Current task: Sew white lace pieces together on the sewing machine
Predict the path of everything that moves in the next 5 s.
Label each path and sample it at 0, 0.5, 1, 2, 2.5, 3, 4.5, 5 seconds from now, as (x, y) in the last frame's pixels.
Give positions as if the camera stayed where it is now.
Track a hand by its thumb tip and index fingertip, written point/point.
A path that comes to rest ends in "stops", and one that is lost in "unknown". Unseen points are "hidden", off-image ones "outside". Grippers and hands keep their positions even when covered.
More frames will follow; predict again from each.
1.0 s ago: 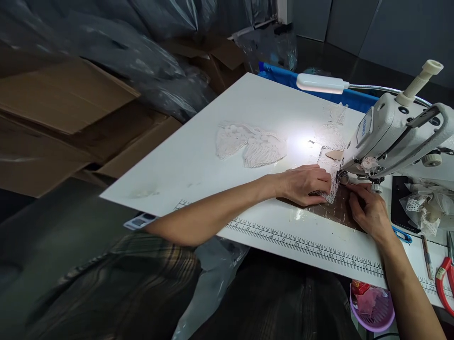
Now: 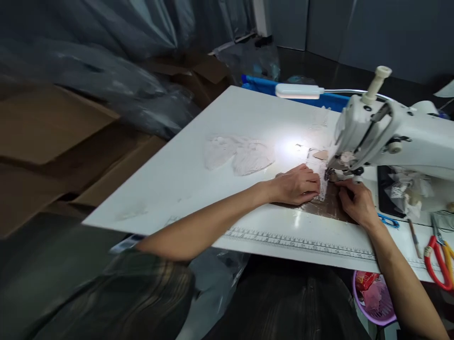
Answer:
white lace piece: (319, 176) (315, 173) (310, 178) (310, 178) (310, 178) (316, 178) (316, 173) (314, 165)
left hand: (315, 192)/(313, 196) (331, 200)/(345, 208) (433, 239)/outside (426, 233)/(451, 219) (343, 282)/(362, 282) (312, 196)/(319, 195) (314, 201)/(315, 193) (316, 200)/(317, 187)
right hand: (337, 188)/(329, 185) (370, 196)/(359, 196) outside outside outside (332, 186)/(329, 184) (328, 191)/(320, 182) (329, 193)/(320, 185)

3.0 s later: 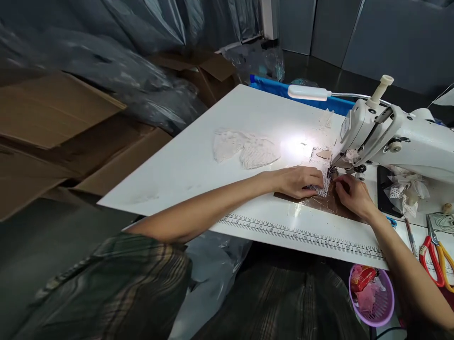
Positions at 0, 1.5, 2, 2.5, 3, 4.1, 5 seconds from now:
white lace piece: (321, 176) (321, 171) (319, 164) (318, 158) (318, 157) (317, 130) (317, 152)
left hand: (317, 192)/(323, 192) (318, 197)/(319, 190) (320, 196)/(321, 185) (320, 195)/(323, 179) (321, 192)/(325, 174) (328, 136)/(324, 134) (263, 135)/(255, 145)

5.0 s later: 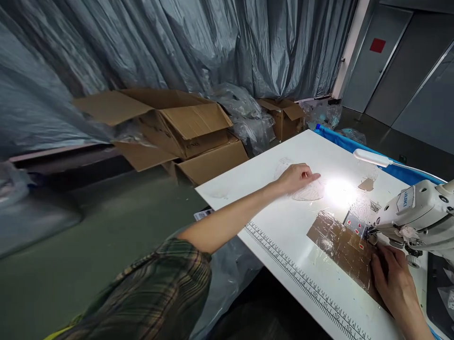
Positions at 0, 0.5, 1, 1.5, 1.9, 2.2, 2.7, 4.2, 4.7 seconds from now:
white lace piece: (309, 189) (312, 188) (358, 274) (359, 260) (365, 265) (356, 255) (339, 247) stops
left hand: (318, 176)/(307, 181) (320, 190)/(314, 195) (354, 261)/(371, 259) (339, 237)/(348, 225) (343, 256)/(348, 252) (354, 262)/(353, 238) (334, 237)/(341, 220) (335, 239)/(338, 221) (340, 238)/(339, 220)
right hand: (376, 253)/(372, 244) (374, 252)/(369, 250) (367, 268)/(360, 277) unknown

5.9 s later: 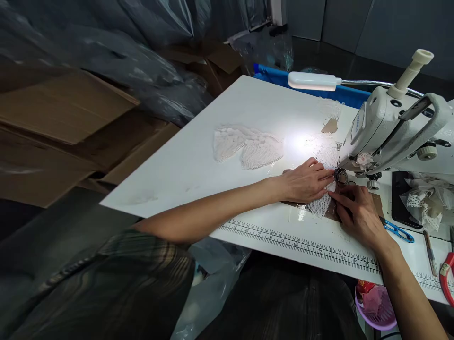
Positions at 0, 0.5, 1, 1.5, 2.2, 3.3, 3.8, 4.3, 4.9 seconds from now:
white lace piece: (321, 196) (320, 196) (322, 195) (323, 196) (326, 192) (330, 180) stops
left hand: (327, 190)/(333, 182) (325, 190)/(333, 183) (326, 190)/(334, 183) (329, 189)/(330, 190) (329, 190)/(329, 182) (327, 195)/(325, 192) (332, 190)/(330, 185) (329, 188)/(328, 192) (329, 193)/(325, 195)
right hand: (340, 202)/(326, 193) (338, 203)/(325, 191) (339, 201)/(326, 192) (339, 200)/(328, 192) (339, 196)/(330, 185) (351, 194)/(343, 182) (334, 190)/(335, 190) (334, 203)/(324, 196) (343, 197)/(333, 183)

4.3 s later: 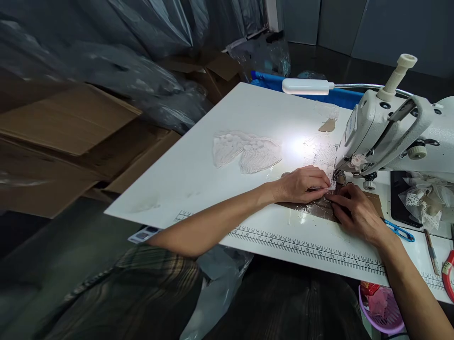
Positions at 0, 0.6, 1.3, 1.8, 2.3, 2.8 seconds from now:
white lace piece: (328, 183) (328, 184) (328, 183) (326, 175) (325, 167) (325, 161)
left hand: (327, 190)/(326, 193) (327, 194)/(324, 197) (326, 200)/(319, 200) (324, 202)/(325, 193) (325, 202)/(327, 189) (325, 199)/(330, 183)
right hand: (333, 204)/(323, 197) (341, 197)/(331, 185) (339, 200)/(327, 191) (340, 196)/(328, 185) (340, 199)/(329, 188) (344, 195)/(336, 185)

